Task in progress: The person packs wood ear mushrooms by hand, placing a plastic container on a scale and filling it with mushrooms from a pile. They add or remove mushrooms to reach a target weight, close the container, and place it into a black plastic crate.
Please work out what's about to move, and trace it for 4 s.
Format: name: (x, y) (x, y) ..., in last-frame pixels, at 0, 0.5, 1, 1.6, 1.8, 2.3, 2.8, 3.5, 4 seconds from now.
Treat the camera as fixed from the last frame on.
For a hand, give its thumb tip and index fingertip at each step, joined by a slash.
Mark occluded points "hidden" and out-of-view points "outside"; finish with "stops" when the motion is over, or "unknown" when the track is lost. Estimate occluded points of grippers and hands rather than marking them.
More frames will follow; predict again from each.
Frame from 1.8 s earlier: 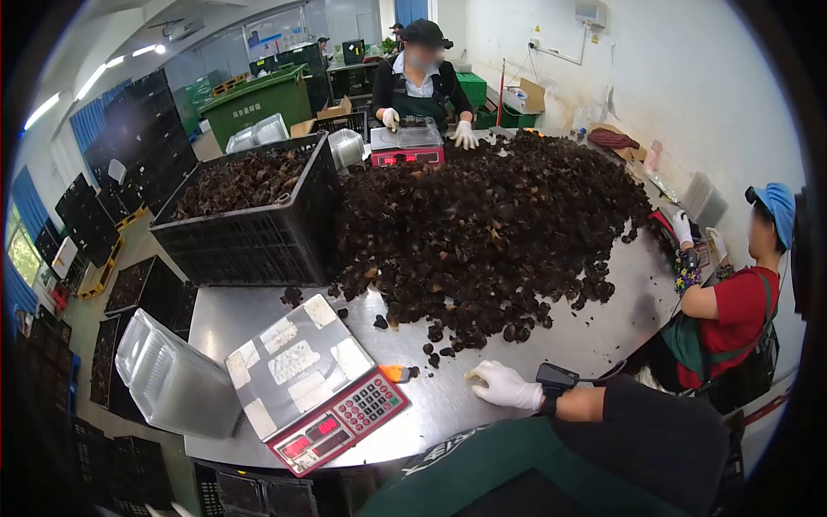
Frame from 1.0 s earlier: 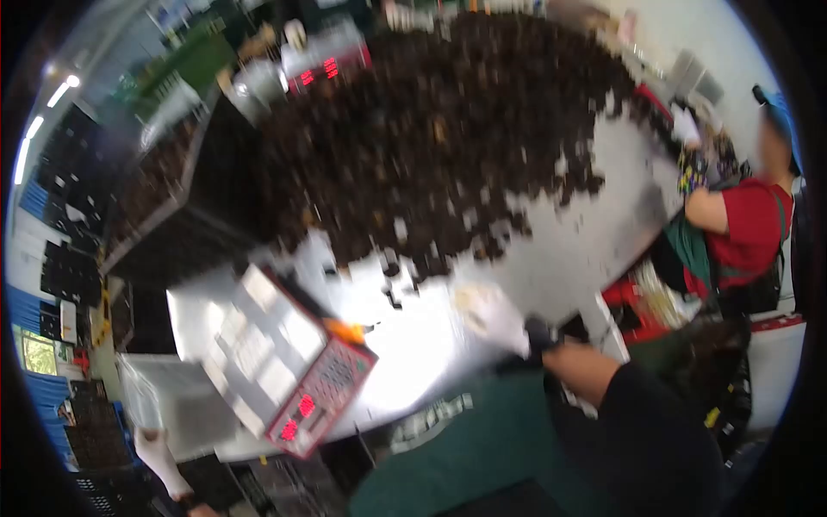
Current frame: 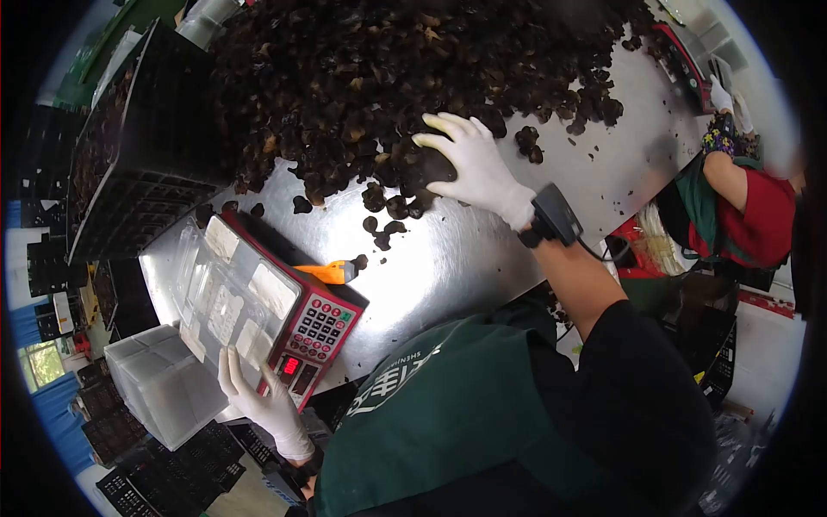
handful of wood ear mushrooms: hidden hidden hidden hidden hidden hidden (528, 143) (470, 164) (403, 136)
small dark mushroom piece: hidden hidden hidden hidden (447, 192) (536, 221) hidden hidden hidden
left hand: (259, 366)/(230, 349) (350, 355)/(352, 340) (349, 341)/(352, 325) (355, 348)/(361, 333) (349, 348)/(356, 334) (353, 346)/(357, 328) (355, 342)/(360, 325) (354, 339)/(357, 320) (316, 357)/(312, 338)
right hand: (434, 182)/(420, 139) (443, 169)/(441, 158) (479, 163)/(478, 176) (466, 213)/(458, 197) (454, 198)/(447, 187) (539, 209)/(526, 212) (530, 149)/(528, 127) (455, 169)/(457, 160) (394, 146)/(391, 130)

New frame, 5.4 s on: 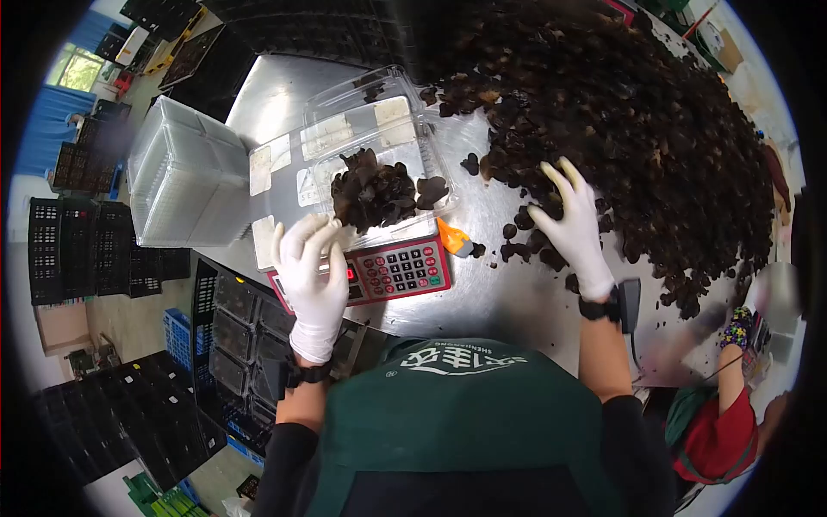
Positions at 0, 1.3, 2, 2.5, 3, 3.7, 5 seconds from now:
clump of brown wood ear mushrooms: hidden hidden (552, 177) (534, 154) (583, 186) (541, 198) (535, 214)
left hand: (331, 245)/(335, 225) (347, 177)/(338, 160) (371, 174)/(367, 123) (356, 208)/(373, 164) (339, 210)/(321, 153) (525, 212)/(526, 193) (519, 207)/(520, 196)
right hand: (537, 211)/(548, 167) (544, 242)/(553, 205) (540, 201)/(562, 156) (527, 157)/(531, 152) (589, 146)/(571, 134) (550, 150)/(530, 142) (567, 182)/(554, 171)

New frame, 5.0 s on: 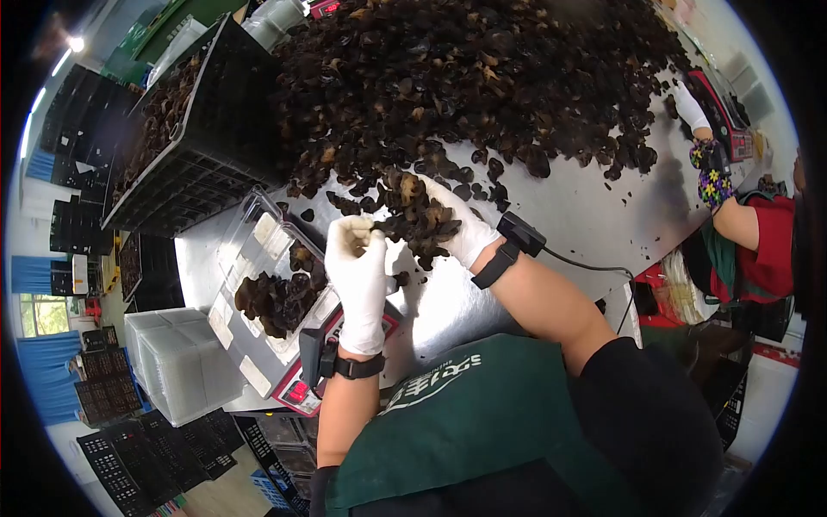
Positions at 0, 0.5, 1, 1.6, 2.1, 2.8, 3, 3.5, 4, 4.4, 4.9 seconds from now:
clump of brown wood ear mushrooms: (419, 217) (430, 197) (290, 224) (289, 285) stops
dark wood ear mushroom piece: (362, 242) (372, 329) (304, 350) (309, 361) (520, 282) hidden hidden hidden hidden hidden hidden
dark wood ear mushroom piece: hidden hidden hidden hidden hidden (262, 272) (256, 276) (238, 289) (392, 343) (431, 351) (500, 325)
left hand: (376, 234)/(368, 226) (347, 320)/(367, 309) (318, 340)/(315, 323) (320, 361)/(301, 328) (412, 363)/(405, 331) (270, 268)/(269, 258) (279, 278)/(270, 257) (252, 276)/(250, 274) (384, 350)/(379, 347) (420, 357)/(412, 361) (443, 357)/(445, 344)
right hand: (412, 175)/(389, 179) (416, 165)/(397, 166) (241, 203)/(245, 210) (275, 275)/(254, 253) (509, 253)/(501, 262) (593, 258)/(592, 248) (568, 221)/(566, 196) (579, 118)/(574, 86) (392, 340)/(378, 307) (425, 338)/(425, 336) (489, 318)/(492, 316)

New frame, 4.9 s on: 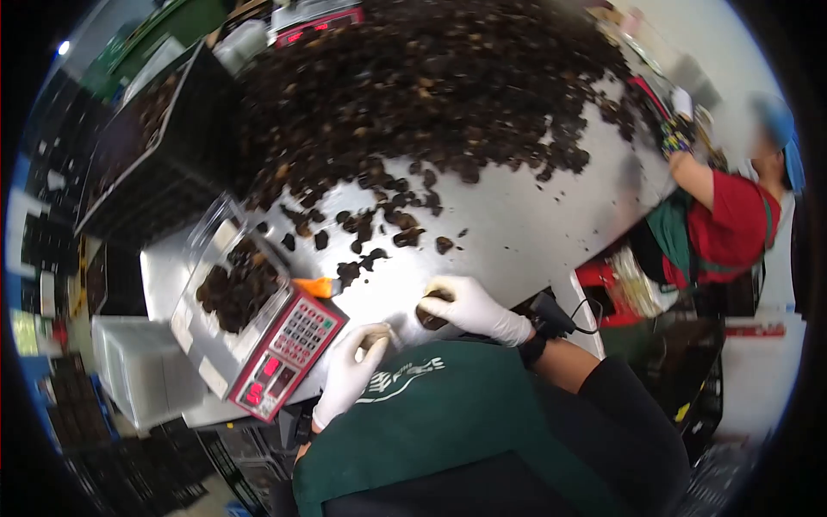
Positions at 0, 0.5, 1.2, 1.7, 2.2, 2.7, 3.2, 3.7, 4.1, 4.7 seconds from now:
large brown wood ear mushroom: hidden hidden hidden hidden hidden (220, 268) (249, 266) (264, 259) (222, 267) (224, 264)
left hand: (383, 343)/(384, 331) (178, 324)/(171, 310) (195, 309)/(167, 280) (188, 303)/(182, 290) (200, 292)/(200, 281) (183, 292)/(198, 283) (240, 280)/(239, 273) (229, 306)/(226, 292) (188, 336)/(185, 324) (164, 293)/(162, 283)
right hand: (422, 303)/(427, 303) (515, 238)/(512, 226) (297, 265)/(284, 241) (334, 241)/(332, 242) (290, 236)/(280, 220) (228, 271)/(219, 257) (250, 265)/(251, 264) (260, 268)/(254, 256) (226, 279)/(210, 253) (222, 265)/(213, 262)

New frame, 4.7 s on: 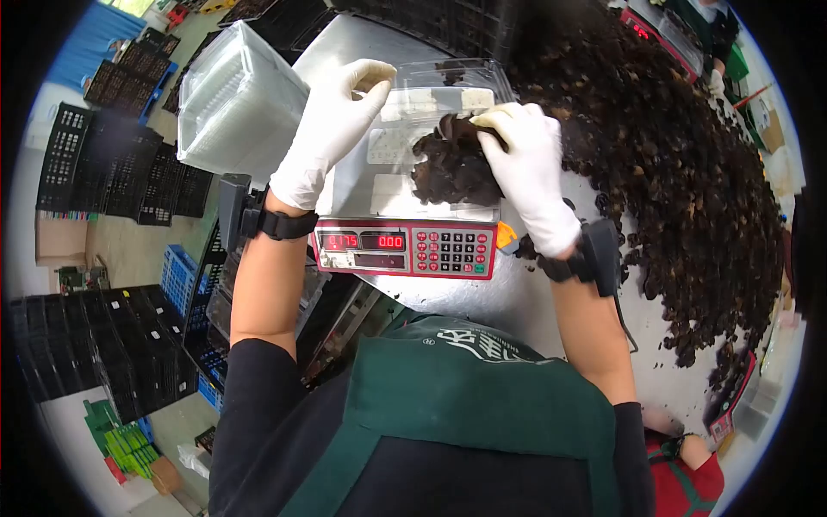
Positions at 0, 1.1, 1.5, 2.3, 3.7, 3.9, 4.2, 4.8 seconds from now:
clear plastic clamshell container: (450, 140) (462, 143) (471, 163) (472, 155) (209, 353) (228, 318) hidden hidden
clear plastic clamshell container: hidden hidden hidden hidden hidden hidden (187, 80) (223, 67)
clump of brown wood ear mushrooms: (452, 165) (452, 165) (480, 168) (476, 154) (210, 352) hidden hidden hidden
left hand: (387, 82)/(390, 71) (398, 107)/(404, 60) (410, 180)/(436, 139) (416, 195)/(407, 146) (207, 354)/(196, 360) (228, 329)/(218, 321) (159, 205)/(127, 185) (227, 115)/(223, 110)
right hand: (482, 136)/(479, 124) (563, 210)/(563, 185) (520, 205)/(518, 196) (536, 188)/(527, 166) (558, 270)/(553, 252) (598, 292)/(601, 272) (606, 320)/(622, 304) (602, 321)/(620, 304)

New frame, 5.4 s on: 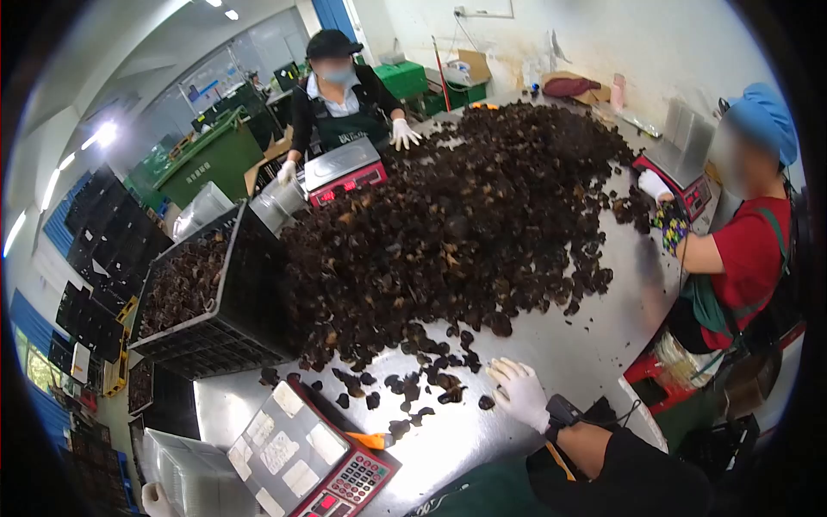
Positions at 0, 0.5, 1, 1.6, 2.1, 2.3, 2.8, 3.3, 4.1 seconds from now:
clear plastic clamshell container: (158, 470) (272, 446) (278, 440) stops
handful of wood ear mushrooms: hidden hidden hidden (432, 357) (448, 400) (452, 397) (428, 377) (401, 351) hidden
handful of wood ear mushrooms: hidden hidden hidden hidden (405, 378) (422, 379) (424, 363) (418, 414) (285, 447)
left hand: (156, 484)/(155, 483) (309, 477)/(303, 466) (429, 477)/(432, 459) (432, 459)/(437, 442) (397, 386)/(397, 380) (418, 378)/(414, 367) (421, 367)/(424, 350) (414, 424)/(406, 408) (283, 476)/(263, 451)
right hand: (495, 393)/(490, 371) (496, 393)/(490, 371) (483, 387)/(484, 362) (424, 360)/(426, 357) (445, 403)/(437, 392) (449, 399)/(443, 395) (463, 335)/(464, 335) (390, 353)/(382, 352) (322, 408)/(310, 381)

